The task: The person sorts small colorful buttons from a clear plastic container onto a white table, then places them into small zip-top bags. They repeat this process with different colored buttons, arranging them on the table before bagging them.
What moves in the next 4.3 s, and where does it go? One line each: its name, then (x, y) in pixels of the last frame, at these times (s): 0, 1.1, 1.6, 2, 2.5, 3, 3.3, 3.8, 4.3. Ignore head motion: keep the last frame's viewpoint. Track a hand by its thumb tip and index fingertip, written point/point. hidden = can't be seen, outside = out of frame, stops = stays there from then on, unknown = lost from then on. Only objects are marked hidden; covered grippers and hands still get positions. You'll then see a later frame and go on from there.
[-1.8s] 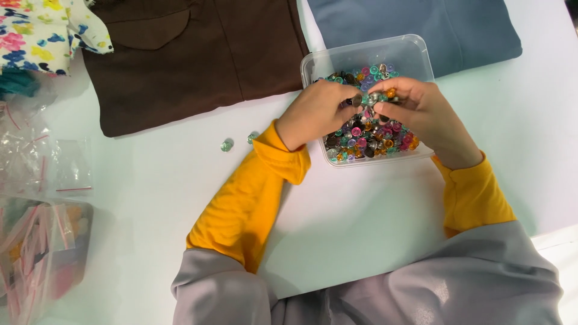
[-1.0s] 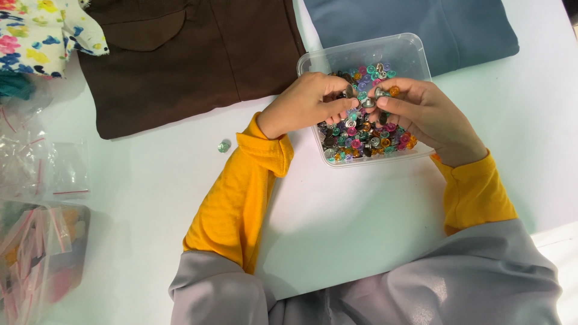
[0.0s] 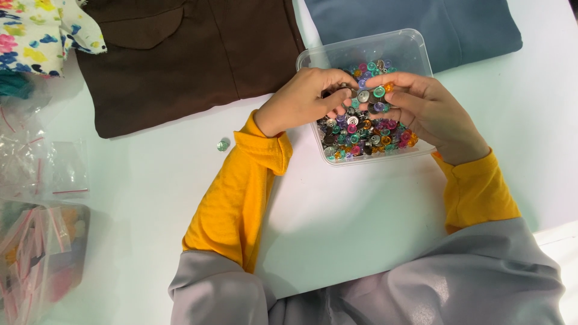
pale green button: hidden hidden hidden hidden hidden hidden hidden (372, 111) (382, 89)
left hand: (349, 92)/(358, 92) (332, 110)/(334, 107) (351, 150)/(352, 108) (336, 112)/(342, 115) (351, 102)/(357, 96) (341, 130)/(343, 120) (339, 144)/(341, 129) (346, 109)/(355, 108) (345, 94)/(359, 85)
right hand: (386, 94)/(363, 84) (375, 128)/(362, 102) (380, 113)/(364, 99) (392, 113)/(364, 102) (372, 114)/(365, 95) (357, 155)/(353, 138) (361, 125)/(354, 115) (375, 112)/(369, 105) (394, 91)/(386, 83)

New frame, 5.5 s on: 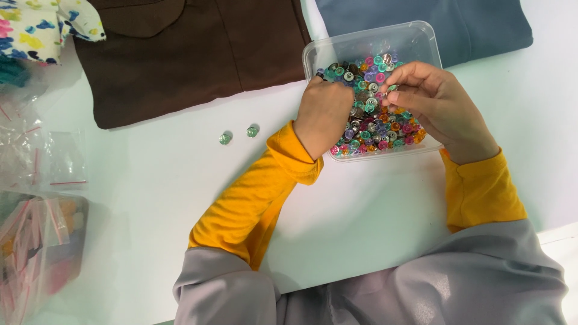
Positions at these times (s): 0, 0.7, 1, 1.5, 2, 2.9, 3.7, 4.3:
pale green button: hidden hidden (327, 84) (180, 129) hidden hidden (155, 152) (155, 155)
pale green button: (392, 88) hidden hidden hidden (195, 140) (200, 144) (190, 143) hidden
left hand: (330, 101)/(340, 118) (360, 107)/(355, 104) (330, 91)/(327, 75) (184, 133)/(177, 125) (175, 140)/(174, 144) (172, 154)/(169, 150) (159, 158)/(154, 148) (159, 161)/(155, 152)
right hand: (390, 95)/(385, 87) (375, 101)/(370, 89) (381, 76)/(373, 75) (208, 174)/(199, 172) (194, 145)/(182, 137) (199, 146)/(190, 143) (186, 148)/(188, 149) (163, 160)/(172, 160)

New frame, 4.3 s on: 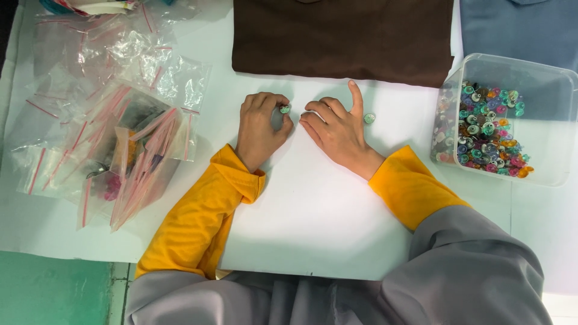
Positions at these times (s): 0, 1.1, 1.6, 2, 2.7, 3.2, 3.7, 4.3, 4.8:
pale green button: (344, 116) (344, 116) (344, 116) (344, 116) (342, 117) (362, 115) stops
pale green button: (369, 118) hidden (370, 118) (385, 116) hidden hidden hidden (389, 114) (386, 115)
pale green button: hidden (308, 113) (308, 114) (310, 113) (310, 112) (329, 113) stops
left hand: (285, 117)/(287, 106) (285, 119)/(286, 106) (305, 122)/(305, 105) (311, 120)/(310, 108) (314, 120)/(311, 108) (334, 120)/(331, 109) (331, 119)/(329, 107) (298, 119)/(303, 99) (286, 116)/(296, 110)
right hand: (300, 116)/(306, 118) (313, 119)/(314, 111) (367, 123)/(371, 107) (384, 122)/(386, 109) (342, 123)/(348, 110) (365, 119)/(372, 113) (363, 121)/(367, 112) (376, 121)/(386, 101) (385, 121)/(389, 108)

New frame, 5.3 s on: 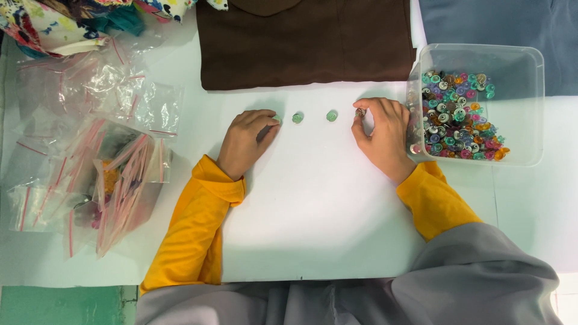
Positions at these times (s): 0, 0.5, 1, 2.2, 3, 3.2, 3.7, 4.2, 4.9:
left hand: (275, 127)/(277, 125) (275, 127)/(278, 121) (269, 125)/(273, 117) (473, 141)/(488, 128) (454, 116)/(463, 103) (471, 106)/(480, 94) (515, 86)/(506, 96) (497, 94)/(500, 88) (505, 96)/(518, 88)
right hand: (357, 118)/(356, 108) (358, 122)/(354, 107) (358, 125)/(355, 110) (503, 134)/(518, 97) (468, 127)/(468, 98) (484, 114)/(483, 95) (517, 98)/(518, 77) (515, 98)/(519, 80) (513, 98)/(512, 85)

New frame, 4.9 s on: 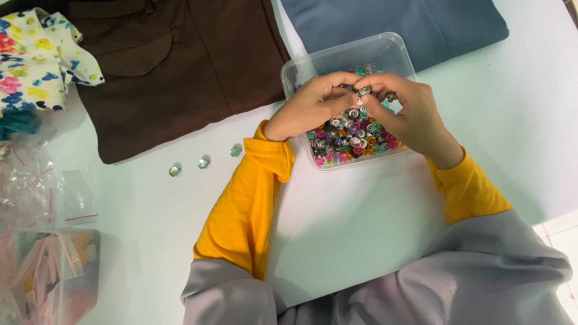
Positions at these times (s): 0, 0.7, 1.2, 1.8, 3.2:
left hand: (358, 99)/(371, 84) (357, 113)/(363, 75) (358, 121)/(367, 82) (353, 100)/(359, 68) (337, 99)/(344, 91)
right hand: (366, 98)/(359, 86) (368, 101)/(360, 97) (367, 107)/(358, 100) (367, 105)/(353, 89) (369, 102)/(358, 102)

